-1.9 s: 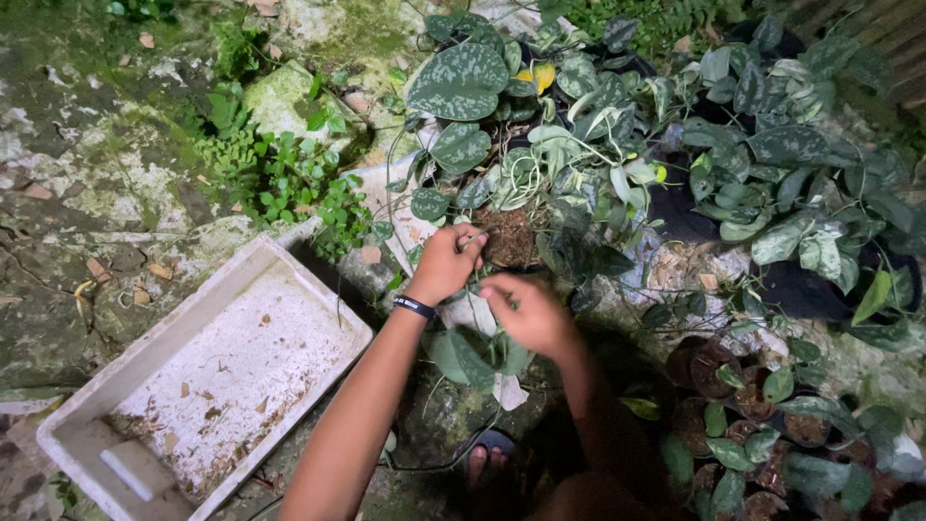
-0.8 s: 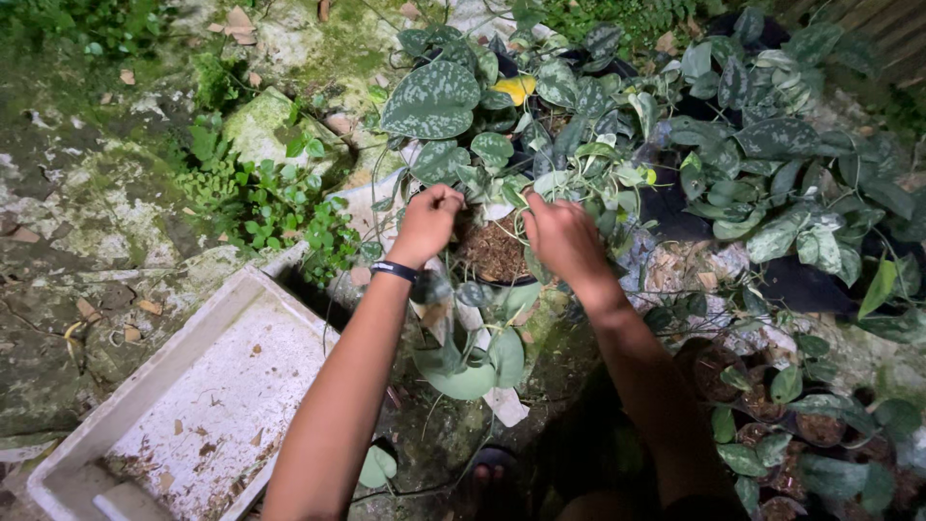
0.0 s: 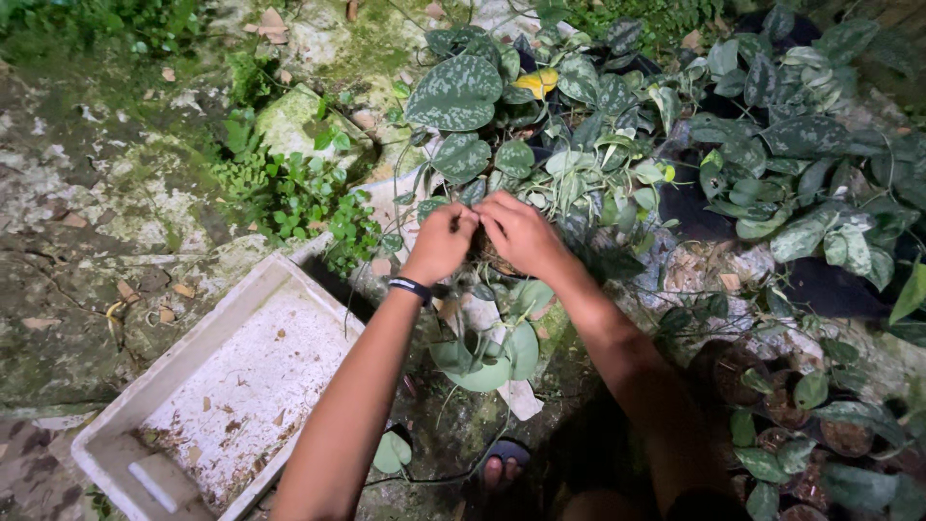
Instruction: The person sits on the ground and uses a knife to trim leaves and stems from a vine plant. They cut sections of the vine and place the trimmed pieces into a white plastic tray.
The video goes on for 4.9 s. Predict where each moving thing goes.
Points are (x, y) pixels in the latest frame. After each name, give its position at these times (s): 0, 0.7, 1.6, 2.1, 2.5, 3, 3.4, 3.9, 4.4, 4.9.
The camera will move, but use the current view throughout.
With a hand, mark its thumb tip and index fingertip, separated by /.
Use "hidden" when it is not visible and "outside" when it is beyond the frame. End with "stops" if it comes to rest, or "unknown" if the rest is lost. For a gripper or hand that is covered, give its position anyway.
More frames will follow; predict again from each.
leafy vine cutting: (489, 344) (481, 359) (490, 324) (490, 324) (490, 324) (496, 324) (540, 300) (481, 338) stops
long thin vine with small leaves: (408, 479) (408, 479) (408, 479) (408, 479) (408, 479) (389, 445) (346, 459) (377, 516) stops
left hand: (470, 218)/(472, 220) (481, 227)/(480, 230) (294, 301)/(286, 276) outside outside outside (260, 480)/(246, 424) (263, 493)/(261, 439) (258, 495)/(256, 443) (263, 501)/(262, 452)
right hand: (484, 218)/(476, 205) (496, 243)/(498, 225) (424, 514)/(421, 504) outside (445, 460)/(446, 456) (509, 357)/(508, 354) (595, 330)/(581, 333) (523, 379)/(525, 380) (504, 399)/(493, 384) (489, 382)/(490, 364)

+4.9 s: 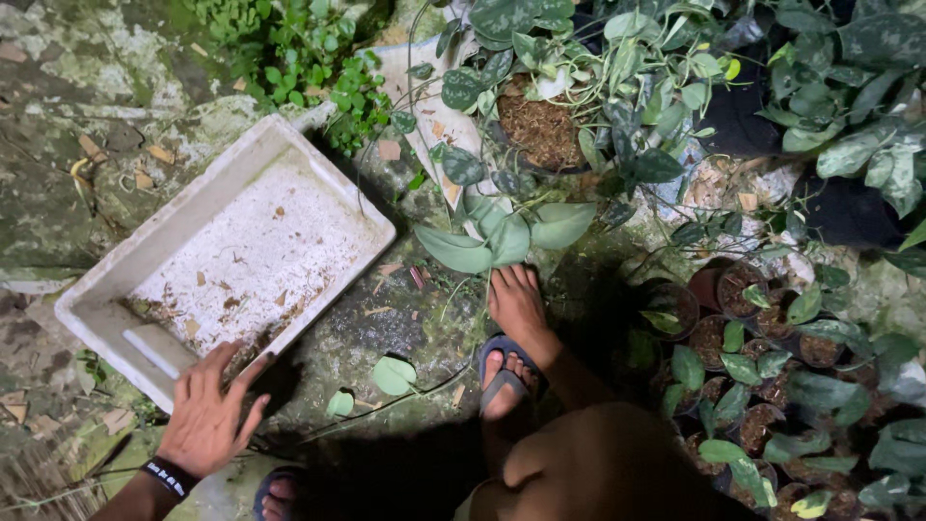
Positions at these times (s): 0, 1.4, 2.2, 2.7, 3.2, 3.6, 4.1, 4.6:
knife: hidden (539, 136) (564, 133) (544, 159) (543, 159) (522, 139) (514, 159) (498, 164)
leafy vine cutting: (495, 234) (493, 273) (485, 279) (485, 280) (476, 282) (470, 281) stops
left hand: (263, 398)/(259, 352) (471, 256)/(474, 265) (517, 191)/(509, 186) (502, 175)/(498, 155) (488, 115)/(483, 122) (481, 110)/(480, 125) (475, 141)/(478, 140) (470, 143)/(474, 143)
right hand: (491, 292)/(493, 274) (518, 159)/(516, 164) (530, 160)/(528, 162) (543, 158)/(531, 159) (537, 164)/(532, 163) (530, 164)/(529, 156) (514, 165)/(521, 149) (506, 170)/(507, 155)

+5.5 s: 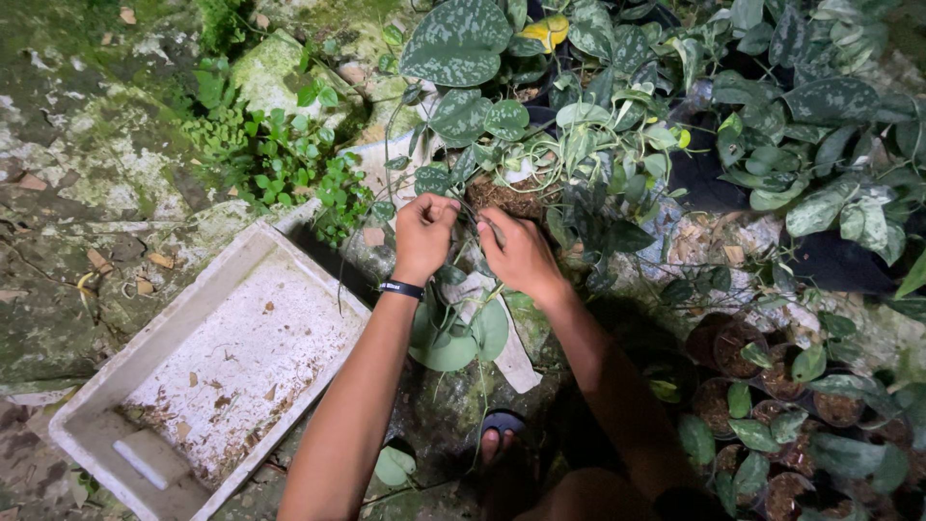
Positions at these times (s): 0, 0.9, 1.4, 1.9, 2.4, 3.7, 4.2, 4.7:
knife: (475, 217) (524, 251) (561, 274) (557, 334) (591, 304) (564, 329) (585, 281) (643, 337)
leafy vine cutting: (463, 326) (474, 330) (464, 320) (437, 363) (446, 334) (500, 376) (493, 351) (514, 340)
left hand: (454, 207)/(455, 209) (459, 266)/(451, 274) (460, 366)/(455, 359) (393, 445)/(394, 432) (350, 397)/(337, 349) (488, 384)/(469, 382) (470, 367)/(472, 353) (508, 365)/(520, 351)
right hand: (481, 225)/(481, 215) (513, 257)/(510, 256) (533, 301)/(542, 309) (505, 351)/(530, 338) (527, 332)/(541, 333) (528, 369)/(536, 364) (547, 306)/(571, 318) (602, 338)/(614, 337)

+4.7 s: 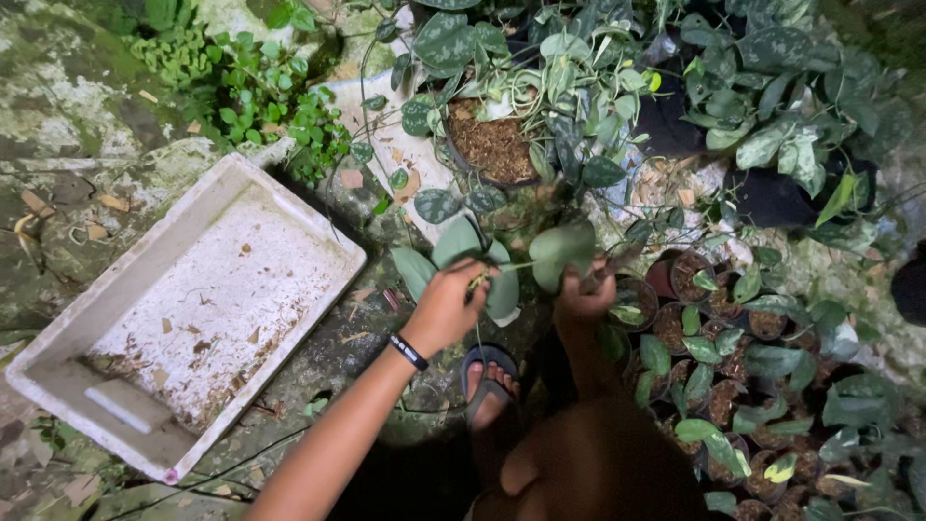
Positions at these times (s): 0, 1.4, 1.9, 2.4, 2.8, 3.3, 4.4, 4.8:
knife: (611, 265) hidden hidden hidden (263, 310) hidden (386, 355) (418, 475)
leafy vine cutting: (489, 268) outside outside (231, 447) (258, 398) (350, 333) (371, 475) outside
white plastic tray: (191, 316) (191, 316) (191, 316) (191, 316) (191, 316) (191, 316) (281, 379) (298, 413)
left hand: (485, 286)/(497, 271) outside outside outside outside outside (286, 433)/(285, 411) (243, 495)/(288, 455)

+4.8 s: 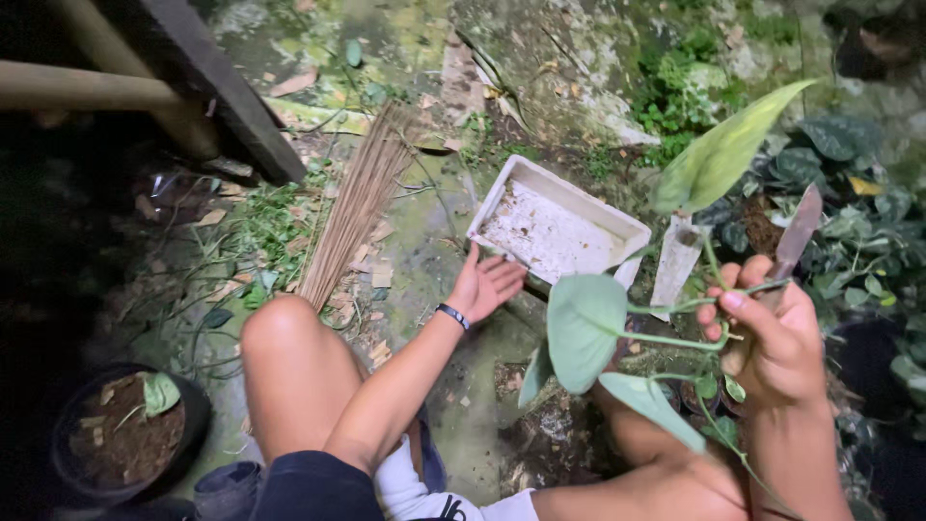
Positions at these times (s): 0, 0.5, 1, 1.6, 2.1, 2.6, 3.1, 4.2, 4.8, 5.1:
knife: (789, 253) (696, 244) (536, 215) (562, 211) (521, 219) (517, 217) (540, 263) (515, 285) (528, 274) (535, 273)
leafy vine cutting: (637, 318) (548, 282) (429, 237) (461, 247) (459, 302) (469, 311) (420, 252) (468, 275) (490, 280) (489, 280)
white plastic tray: (558, 232) (543, 243) (534, 257) stops
left hand: (473, 241)/(499, 255) (501, 319)/(504, 303) (461, 315)/(469, 289) (462, 311)/(472, 305) (442, 295)/(481, 277) (474, 286)/(481, 266) (443, 219)/(445, 218) (492, 254)/(494, 246) (501, 274)/(500, 264) (502, 279)/(501, 271)
right hand: (730, 294)/(750, 298) (636, 277)/(654, 270) (489, 239)/(497, 231) (521, 227)/(537, 232) (490, 252)/(514, 253) (502, 242)/(503, 254) (540, 282)/(553, 283) (532, 293)/(511, 259) (525, 287)/(513, 260) (524, 282)/(515, 254)

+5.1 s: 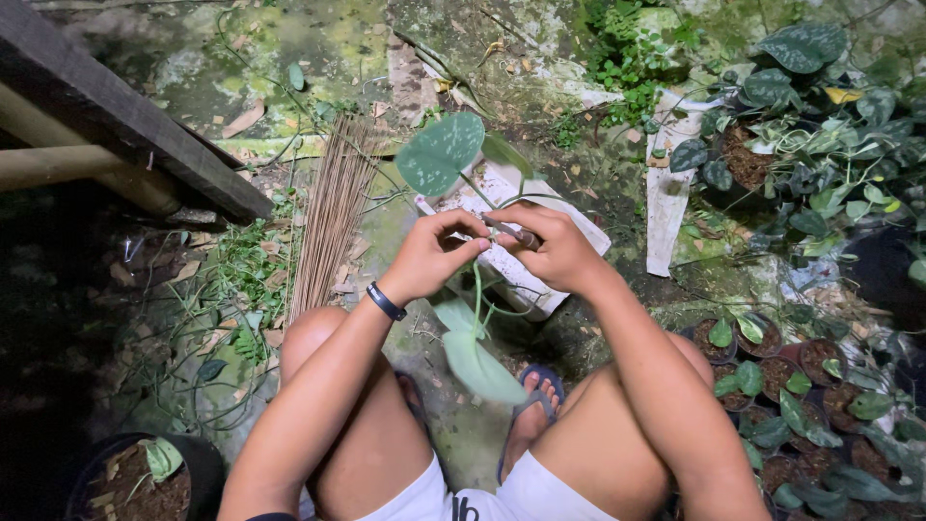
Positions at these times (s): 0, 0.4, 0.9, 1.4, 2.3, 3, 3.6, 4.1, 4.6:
knife: (512, 233) (524, 233) (541, 210) (533, 218) (530, 204) (508, 245) (497, 243) stops
leafy vine cutting: (470, 246) (462, 257) (470, 272) (482, 249) (492, 213) (487, 202) stops
left hand: (484, 245)/(483, 238) (472, 242)/(471, 226) (467, 251)/(484, 240) (479, 262)/(490, 250) (485, 249)/(482, 236) (467, 225)/(465, 216) stops
right hand: (504, 244)/(491, 216) (503, 235)/(510, 221) (518, 237)/(511, 244) (504, 261)/(497, 229) (495, 234)/(495, 219) (508, 261)/(509, 247) stops

